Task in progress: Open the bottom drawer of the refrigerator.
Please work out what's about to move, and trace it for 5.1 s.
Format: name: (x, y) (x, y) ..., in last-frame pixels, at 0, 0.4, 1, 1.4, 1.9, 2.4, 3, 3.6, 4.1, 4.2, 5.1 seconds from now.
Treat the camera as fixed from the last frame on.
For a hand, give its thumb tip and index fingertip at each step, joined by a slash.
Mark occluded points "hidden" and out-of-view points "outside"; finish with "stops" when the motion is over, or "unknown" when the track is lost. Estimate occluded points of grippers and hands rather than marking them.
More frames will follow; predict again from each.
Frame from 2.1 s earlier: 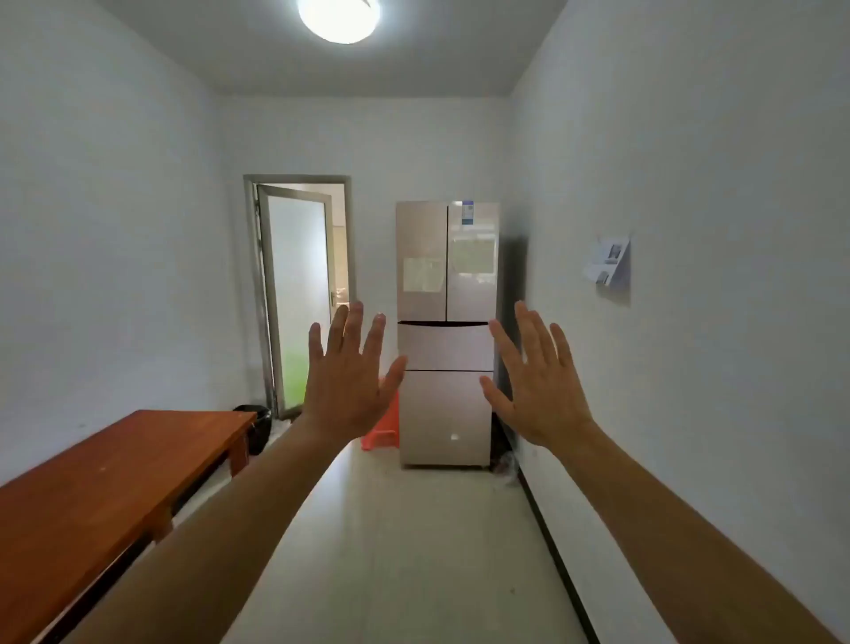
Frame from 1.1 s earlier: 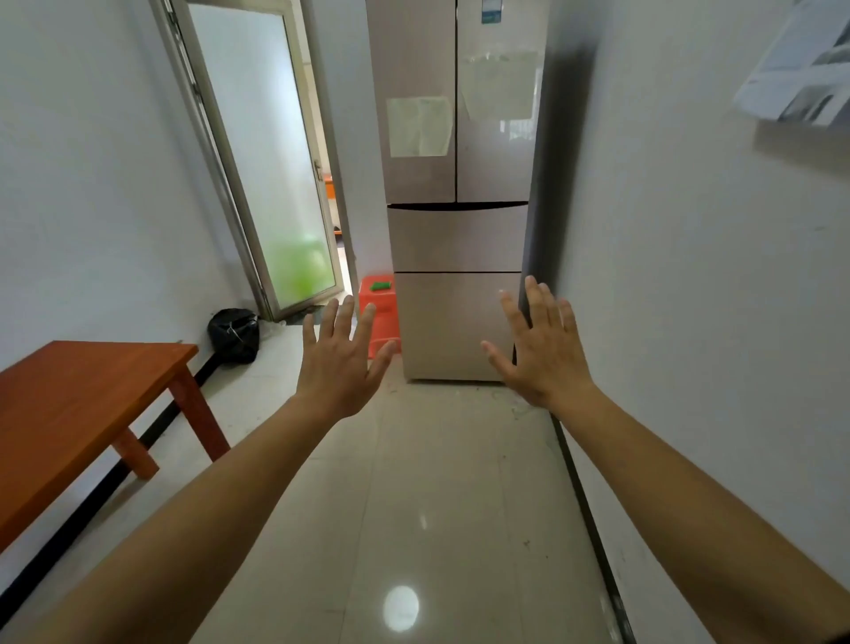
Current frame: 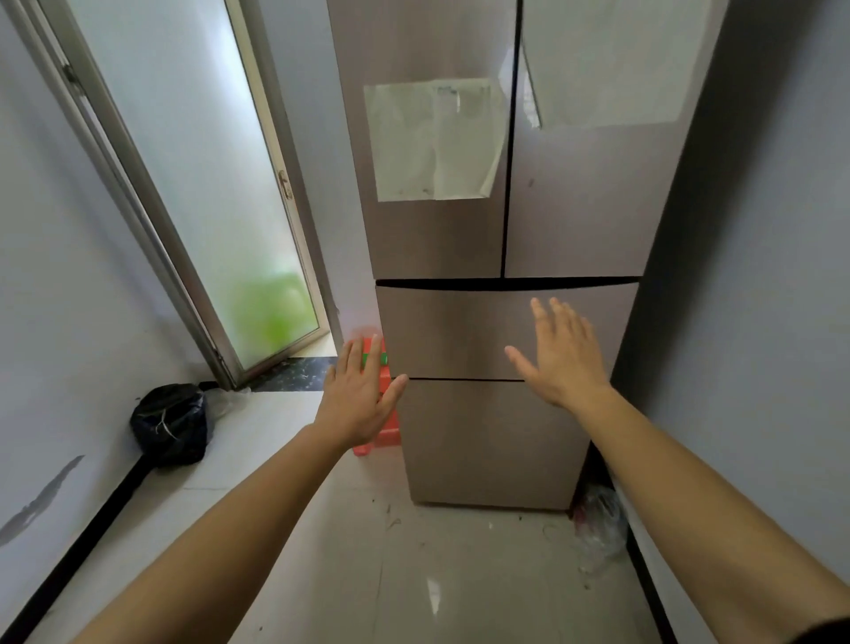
hinged refrigerator compartment door: (498, 332) (498, 332) (505, 336) (513, 358) (515, 388) (623, 446) (702, 458) (686, 402) stops
left hand: (402, 373)/(375, 331) (384, 308)/(361, 287) (387, 282)/(382, 285) (392, 296)/(381, 302) (424, 327)/(433, 352) (621, 397)/(621, 404) (691, 377)/(687, 385) (501, 347)/(490, 326) (460, 322)/(465, 320) (466, 313)/(473, 311) (469, 295)/(473, 303)
right hand: (511, 345)/(539, 297) (450, 313)/(461, 281) (436, 323)/(449, 288) (436, 322)/(451, 299) (491, 367)/(492, 361) (678, 440)/(666, 454) (791, 458)/outside (569, 371)/(586, 341) (501, 331)/(510, 319) (499, 321)/(507, 312) (506, 293)/(519, 309)

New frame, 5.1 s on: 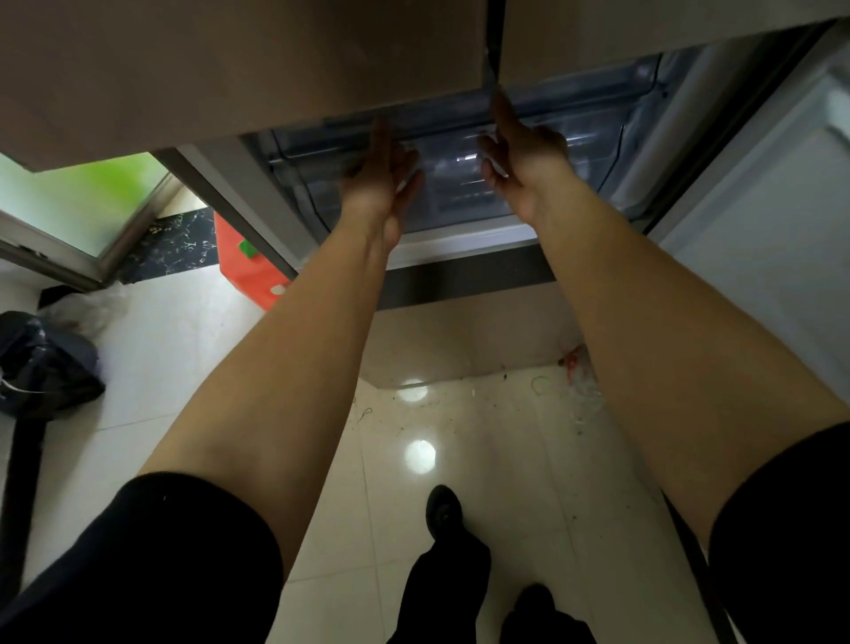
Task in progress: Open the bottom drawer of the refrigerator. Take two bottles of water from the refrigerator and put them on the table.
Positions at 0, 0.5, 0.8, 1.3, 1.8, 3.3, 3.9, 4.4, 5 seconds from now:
clear plastic refrigerator drawer: (452, 179) (470, 206) (485, 244) (489, 272) (475, 274) stops
water bottle with red label: hidden (458, 169) (458, 169) (458, 169) (458, 169) (517, 179) (415, 192) (112, 499) hidden
water bottle with red label: hidden hidden (701, 302) (701, 302) (701, 302) (621, 200) (633, 225) outside hidden
left hand: (389, 126)/(404, 142) (402, 195)/(414, 210) (411, 269)/(423, 278) (418, 317)/(422, 337) (445, 272)/(410, 259) (477, 222)/(501, 153) (428, 248)/(408, 160) (253, 432)/(100, 371) unknown
right hand: (486, 103)/(511, 130) (508, 170)/(526, 176) (530, 246)/(543, 248) (542, 299)/(542, 310) (574, 256)/(584, 258) (565, 284)/(588, 236) (579, 282)/(650, 207) (505, 419)/(577, 292) unknown

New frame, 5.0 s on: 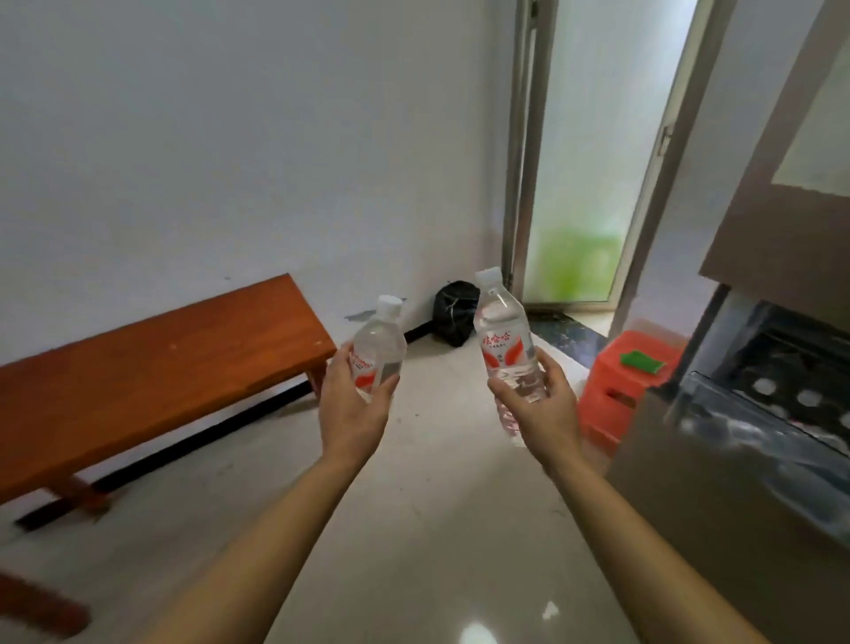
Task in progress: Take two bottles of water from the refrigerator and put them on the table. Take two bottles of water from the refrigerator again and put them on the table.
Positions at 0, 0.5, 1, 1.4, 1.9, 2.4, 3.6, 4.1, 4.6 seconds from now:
water bottle with red label: (375, 356) outside outside outside (16, 302) (47, 317) outside hidden hidden
water bottle with red label: (506, 349) (121, 385) (77, 334) (55, 276) (71, 283) (78, 298) (7, 260) hidden hidden
left hand: (397, 372)/(354, 339) (18, 412)/outside outside outside (32, 307)/(10, 298) (55, 321)/(42, 312) (59, 226)/(57, 210) (252, 238)/(264, 215) (498, 275)/(523, 249)
right hand: (488, 383)/(524, 354) (140, 416)/(179, 362) (84, 359)/(116, 322) (55, 297)/(86, 275) (75, 305)/(101, 288) (87, 318)/(105, 304) (115, 225)/(126, 204) (305, 261)/(331, 234) (550, 330)/(607, 301)

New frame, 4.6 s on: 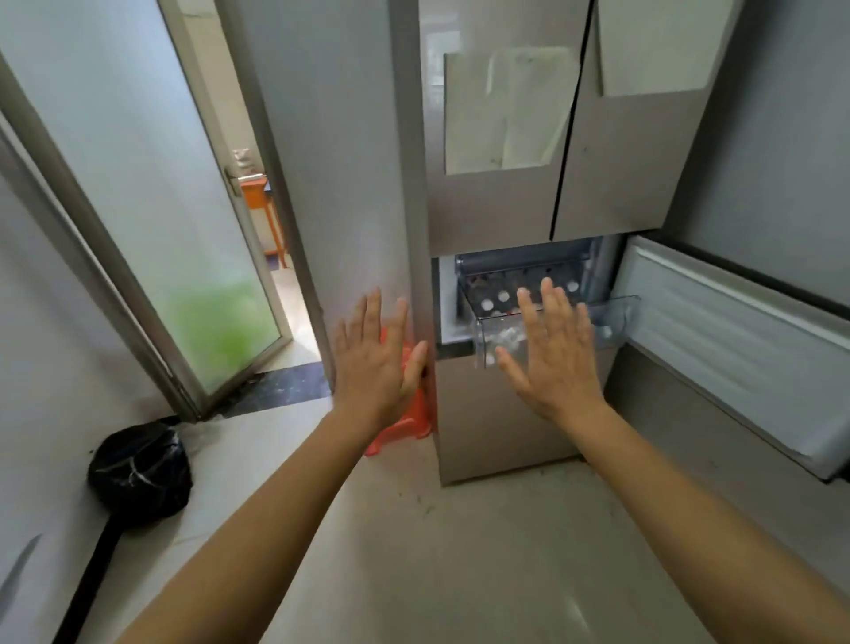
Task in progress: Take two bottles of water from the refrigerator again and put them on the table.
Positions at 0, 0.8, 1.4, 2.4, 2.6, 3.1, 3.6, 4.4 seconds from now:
water bottle with red label: hidden (534, 305) (534, 305) (535, 306) (541, 299) (571, 279) (577, 272) (581, 282)
left hand: (422, 340)/(400, 302) (550, 283)/(533, 263) (506, 308)/(495, 293) (488, 325)/(492, 307) (499, 313)/(492, 294) (522, 297)/(503, 284) (526, 299)/(496, 304) (526, 291)/(520, 309)
right hand: (502, 350)/(527, 292) (608, 281)/(618, 252) (538, 305)/(525, 290) (548, 313)/(539, 300) (554, 307)/(544, 293) (577, 284)/(580, 279) (582, 267)/(583, 284) (577, 287)/(569, 295)

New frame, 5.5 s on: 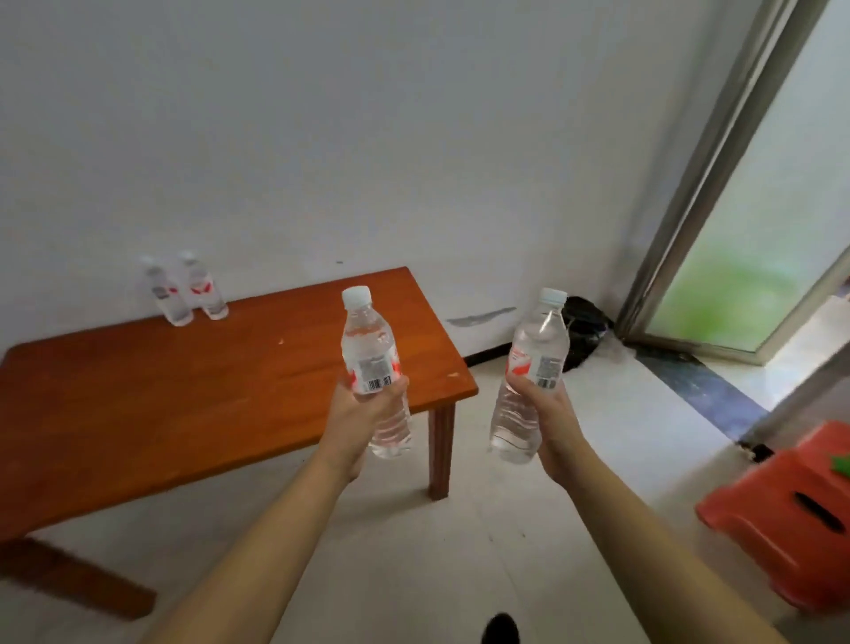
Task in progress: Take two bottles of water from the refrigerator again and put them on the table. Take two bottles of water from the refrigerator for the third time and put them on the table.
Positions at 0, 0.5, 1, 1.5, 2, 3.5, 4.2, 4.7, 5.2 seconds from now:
water bottle with red label: (375, 372) (248, 285) (205, 254) (239, 271) (237, 267) hidden hidden hidden hidden
water bottle with red label: (530, 376) (351, 285) (275, 250) (274, 267) (271, 268) hidden hidden hidden hidden
left hand: (408, 380)/(388, 360) (275, 292)/(250, 279) (228, 260)/(205, 248) (252, 279)/(241, 270) (247, 273)/(234, 264) (607, 309)/(629, 249) outside outside outside
right hand: (504, 378)/(510, 370) (330, 292)/(359, 277) (260, 260)/(283, 244) (263, 278)/(279, 264) (259, 278)/(279, 262) (702, 378)/(812, 349) outside unknown

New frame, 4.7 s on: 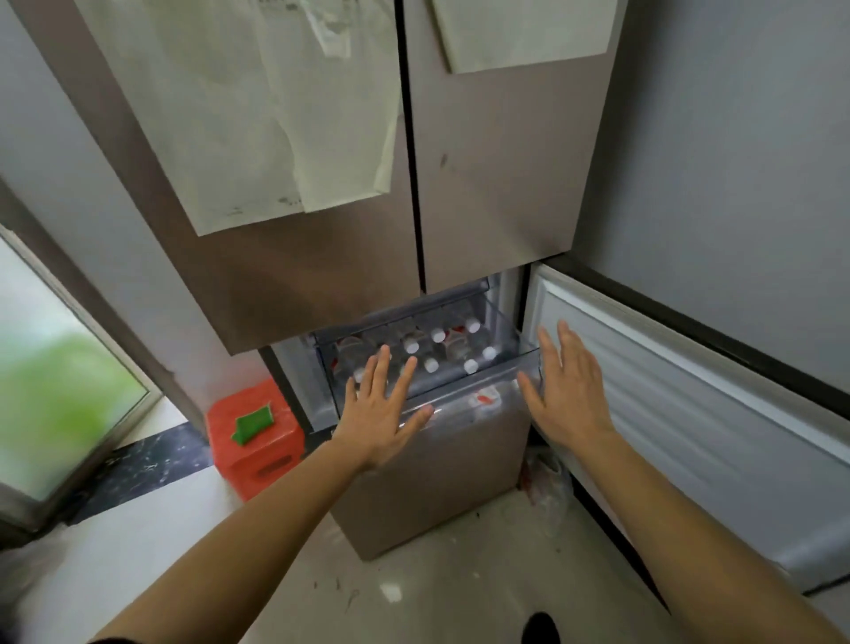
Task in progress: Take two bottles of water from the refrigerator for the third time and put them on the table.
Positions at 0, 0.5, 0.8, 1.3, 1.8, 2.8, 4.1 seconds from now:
water bottle with red label: (471, 404) (471, 404) (471, 404) (460, 396) (408, 410) (402, 366) (311, 426)
water bottle with red label: (457, 345) (457, 345) (457, 345) (457, 345) (453, 340) (465, 329) (388, 358)
left hand: (428, 406)/(411, 356) (460, 370)/(436, 346) (482, 375)/(480, 382) (465, 393)/(459, 389) (416, 414)/(405, 403) (422, 369)/(405, 349) (352, 409)/(289, 405)
right hand: (522, 372)/(545, 328) (507, 343)/(503, 325) (522, 350)/(521, 333) (497, 349)/(490, 332) (430, 333)/(443, 337) (472, 307)/(484, 315) (378, 366)/(383, 332)

